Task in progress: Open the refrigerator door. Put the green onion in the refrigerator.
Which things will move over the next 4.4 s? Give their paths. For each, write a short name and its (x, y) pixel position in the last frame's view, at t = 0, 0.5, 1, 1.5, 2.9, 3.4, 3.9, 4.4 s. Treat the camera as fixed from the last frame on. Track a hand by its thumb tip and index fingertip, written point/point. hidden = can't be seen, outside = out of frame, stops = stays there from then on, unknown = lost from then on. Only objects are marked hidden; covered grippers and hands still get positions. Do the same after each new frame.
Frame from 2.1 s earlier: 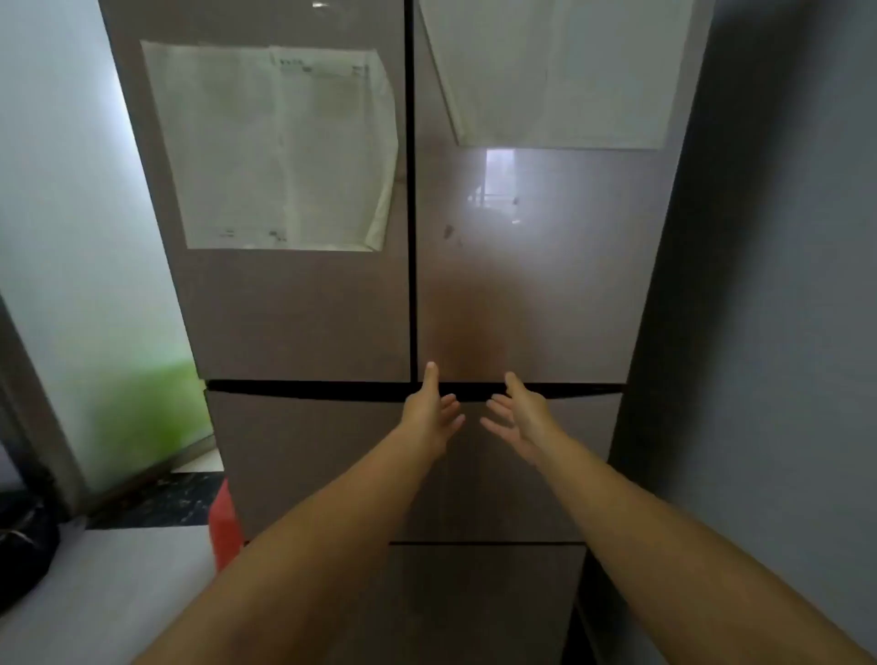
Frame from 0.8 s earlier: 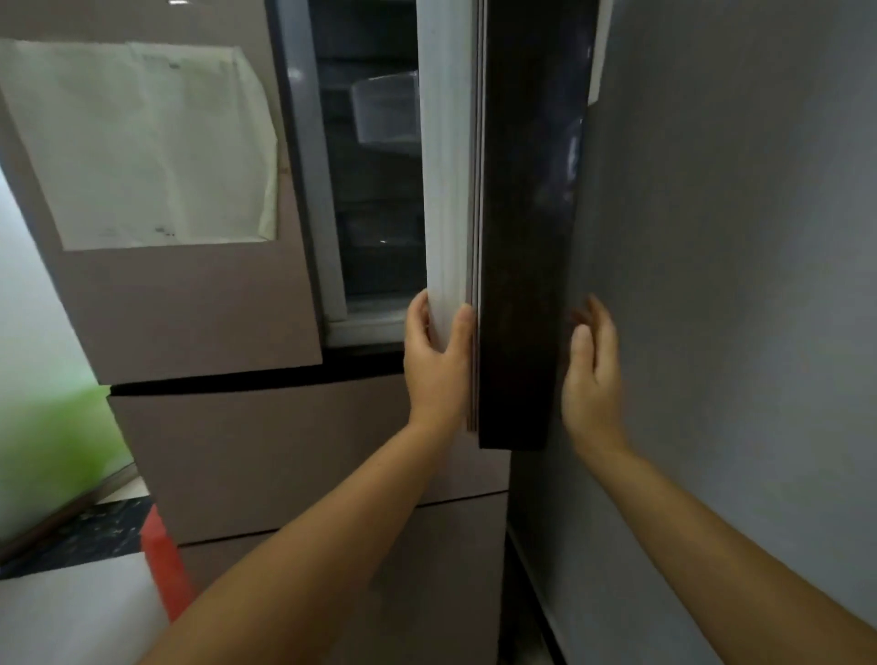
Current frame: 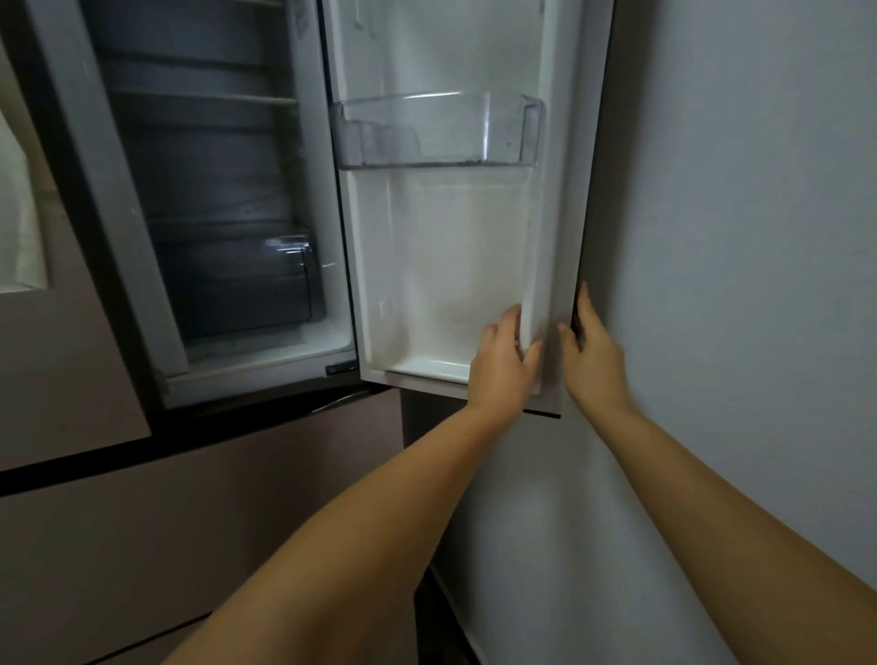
right upper refrigerator door: (459, 185) (375, 313) (375, 313) (375, 313) hidden hidden hidden hidden
left upper refrigerator door: (48, 302) (48, 302) outside outside outside outside hidden hidden
left hand: (540, 334)/(523, 302) (152, 409)/(172, 433) (33, 414)/(97, 420) outside unknown
right hand: (563, 324)/(584, 280) (211, 350)/(225, 303) (86, 366)/(123, 327) outside outside unknown

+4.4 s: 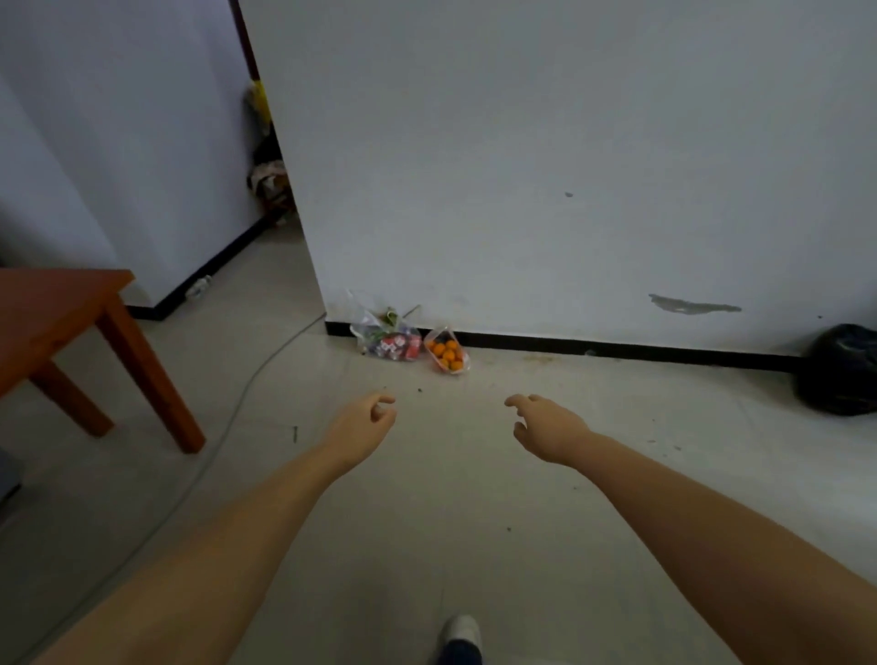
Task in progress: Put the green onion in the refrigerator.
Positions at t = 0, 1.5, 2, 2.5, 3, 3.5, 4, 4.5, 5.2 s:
single green onion: hidden (377, 328) (377, 328) (377, 328) (377, 328) (377, 328) (377, 328) (366, 346) (361, 340)
bunch of green onions and leafy herbs: (391, 321) (391, 321) (391, 321) (391, 321) (391, 321) (391, 321) (391, 321) (379, 336) (384, 318)
left hand: (390, 408)/(393, 402) (333, 231)/(335, 234) (366, 307)/(371, 308) (363, 335)/(361, 337) (358, 336)/(356, 344) (354, 331)/(348, 336) (364, 348)/(365, 348) (362, 344)/(365, 352) (361, 341)/(362, 343)
right hand: (515, 421)/(506, 398) (376, 243)/(377, 246) (384, 309)/(385, 312) (380, 336)/(384, 340) (369, 326)/(367, 330) (374, 317)/(369, 312) (371, 335)/(374, 337) (370, 345)/(374, 345) (374, 316)/(374, 320)

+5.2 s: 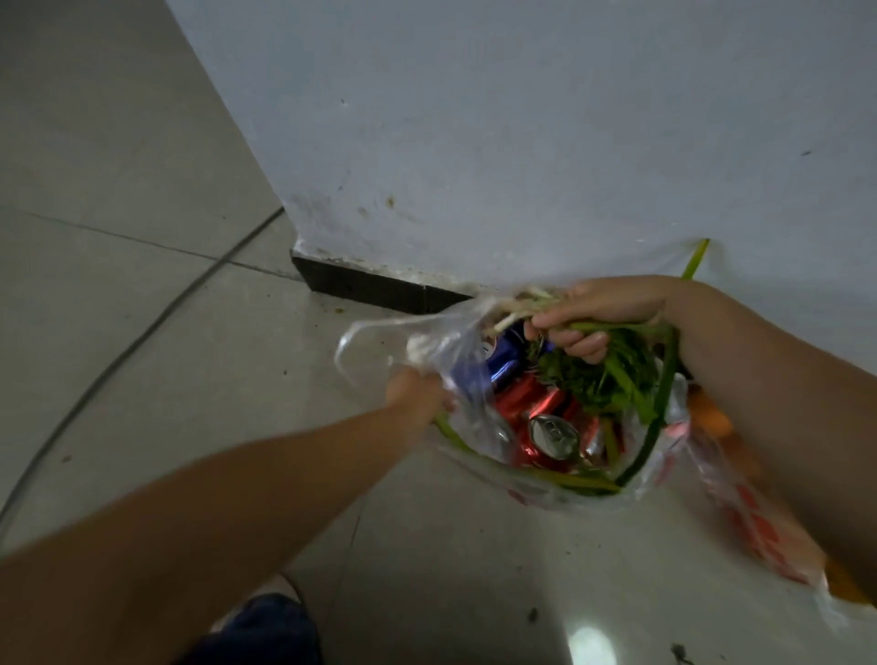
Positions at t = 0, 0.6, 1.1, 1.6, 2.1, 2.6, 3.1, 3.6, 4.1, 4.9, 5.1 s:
single green onion: (449, 432) (502, 328) (483, 177) hidden hidden hidden hidden hidden hidden hidden hidden
bunch of green onions and leafy herbs: (596, 357) (712, 307) outside hidden hidden hidden hidden hidden hidden hidden hidden
left hand: (436, 382)/(440, 383) (535, 206)/(552, 232) (601, 5)/(602, 73) unknown
right hand: (528, 322)/(527, 343) (638, 238)/(637, 253) (778, 186)/(782, 207) unknown

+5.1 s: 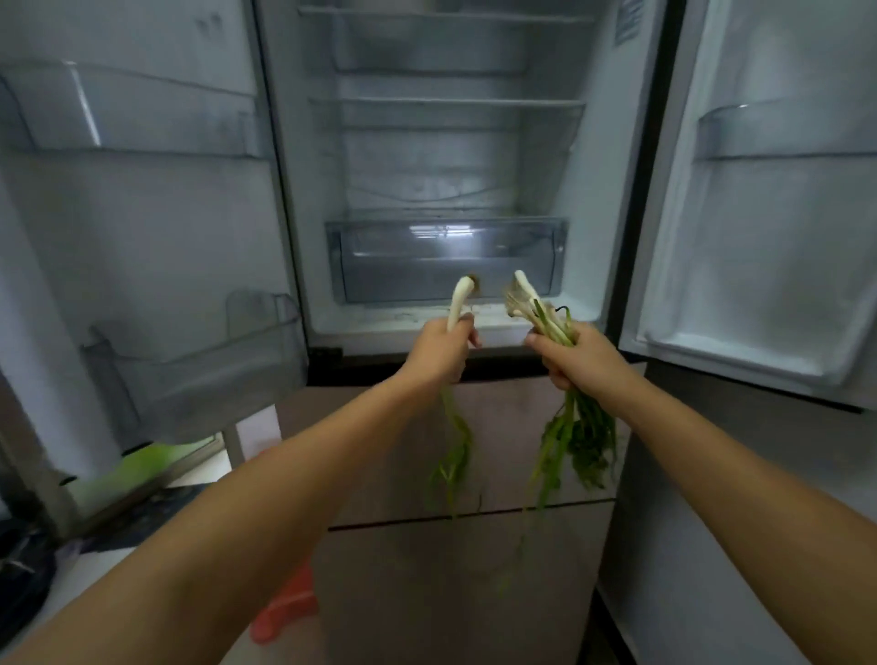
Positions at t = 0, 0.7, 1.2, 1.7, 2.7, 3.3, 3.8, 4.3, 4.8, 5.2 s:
single green onion: (448, 391) (459, 219) (445, 228) (447, 228) (448, 158) (451, 176) (446, 197) stops
bunch of green onions and leafy herbs: (575, 391) (522, 147) (459, 195) (459, 204) stops
left hand: (468, 317)/(475, 345) (419, 161)/(435, 179) (414, 171)/(426, 195) (408, 172)/(423, 194) (427, 179)/(425, 153) (408, 181)/(407, 181) (406, 195)/(402, 181) (425, 170)/(424, 163) (398, 238)/(389, 228) (338, 413)/(322, 397)
right hand: (527, 340)/(536, 348) (468, 158)/(470, 154) (419, 189)/(421, 189) (411, 188)/(408, 180) (460, 156)/(454, 158) (495, 181)/(501, 183) (496, 196)/(505, 171) (469, 173)/(474, 170) (450, 223)/(448, 201) (394, 367)/(381, 341)

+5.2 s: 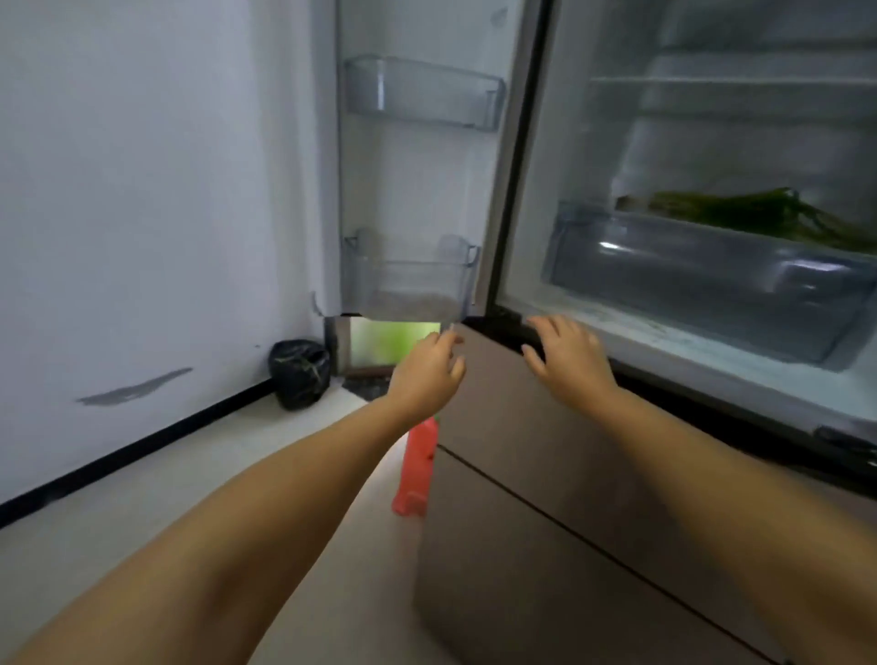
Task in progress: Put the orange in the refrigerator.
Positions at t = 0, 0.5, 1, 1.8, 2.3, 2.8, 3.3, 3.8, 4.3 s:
left hand: (460, 355)/(458, 339) outside outside outside outside outside outside outside outside
right hand: (526, 343)/(529, 317) outside/(1, 523) outside outside outside outside outside outside outside

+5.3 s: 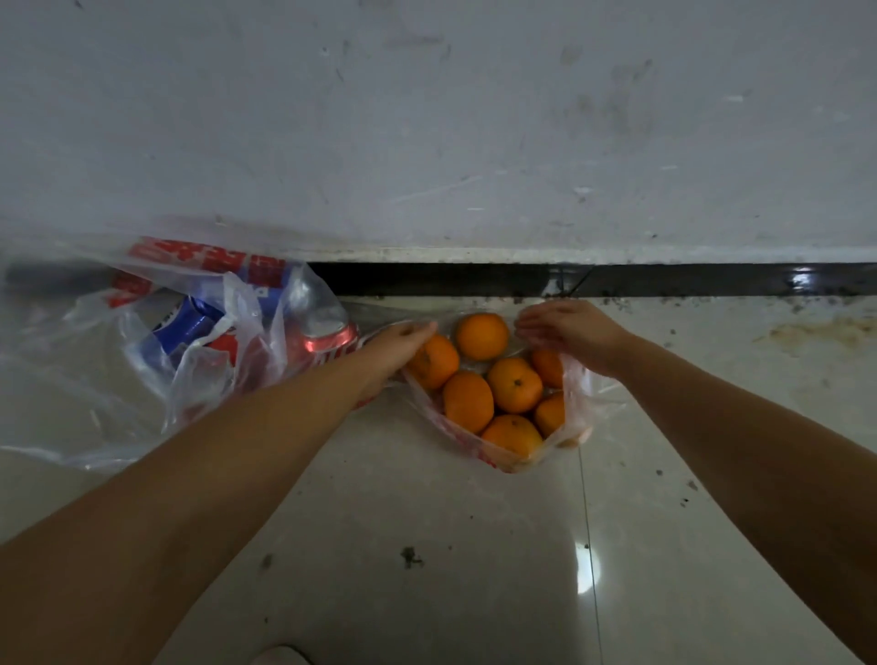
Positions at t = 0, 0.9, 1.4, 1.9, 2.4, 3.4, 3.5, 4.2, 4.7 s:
orange: (432, 361) (438, 351) (475, 283) hidden hidden hidden hidden hidden hidden
orange: (467, 400) (496, 381) hidden hidden hidden hidden hidden hidden hidden
left hand: (439, 323)/(431, 324) (455, 380)/(444, 316) unknown
right hand: (531, 319)/(514, 315) (473, 413)/(478, 341) unknown

